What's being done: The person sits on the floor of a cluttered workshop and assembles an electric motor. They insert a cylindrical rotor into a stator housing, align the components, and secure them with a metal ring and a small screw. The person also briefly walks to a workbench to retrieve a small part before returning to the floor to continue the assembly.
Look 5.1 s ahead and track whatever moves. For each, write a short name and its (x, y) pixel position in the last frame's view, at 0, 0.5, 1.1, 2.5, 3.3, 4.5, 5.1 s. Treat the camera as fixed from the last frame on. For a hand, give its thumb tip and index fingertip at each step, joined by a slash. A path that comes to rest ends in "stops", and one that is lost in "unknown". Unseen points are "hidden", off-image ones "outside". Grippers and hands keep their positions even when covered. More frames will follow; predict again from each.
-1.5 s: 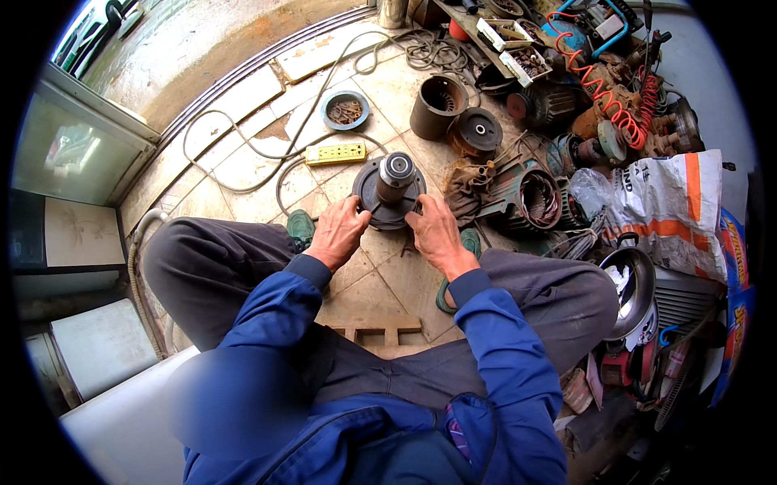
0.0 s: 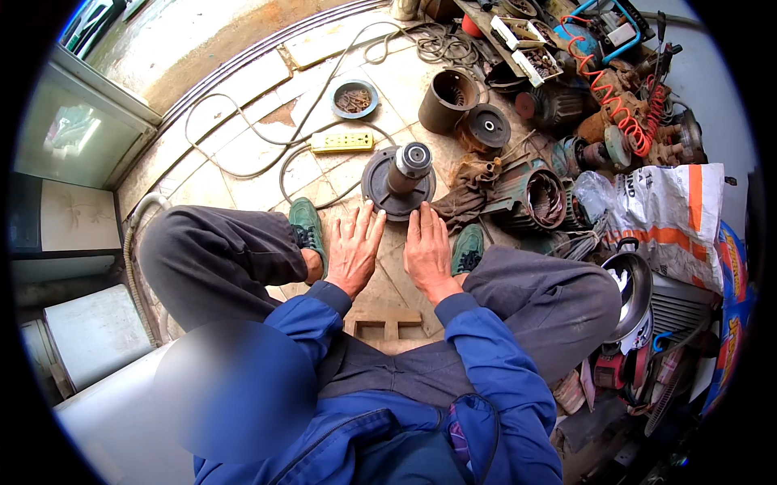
motor rotor with shaft and round end plate: (402, 177) (402, 177) (402, 177) (415, 174) (383, 180) stops
left hand: (370, 242)/(381, 213) (376, 244)/(393, 214) (384, 242)/(398, 213) (418, 270)/(415, 260) (415, 271)/(414, 264) (405, 276)/(406, 273) (400, 280)/(400, 274)
right hand: (415, 238)/(418, 211) (414, 236)/(418, 208) (419, 239)/(421, 206) (401, 175)/(409, 159) (307, 215)/(331, 155) (663, 325)/(672, 301) (544, 248)/(517, 188)

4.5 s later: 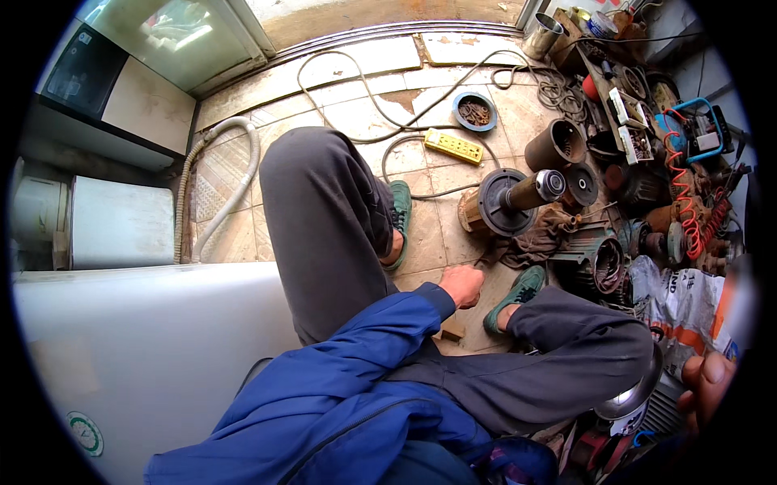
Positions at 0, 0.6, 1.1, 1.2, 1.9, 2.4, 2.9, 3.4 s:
motor rotor with shaft and round end plate: (518, 196) (518, 196) (518, 196) (515, 193) (569, 214) (585, 288) (573, 306) (560, 286)
left hand: (471, 288)/(471, 286) (465, 290)/(466, 285) (470, 293)/(472, 290) (473, 296)/(475, 292) (485, 300)/(488, 292) (538, 328)/(550, 274) (534, 327)/(552, 295) (524, 308)/(537, 279)
right hand: (696, 362)/(701, 351) (656, 277)/(658, 230) (514, 201)/(520, 182) (510, 202)/(518, 187) (586, 231)/(587, 224) (564, 289)/(577, 269) (605, 345)/(628, 309) (682, 251)/(652, 298)

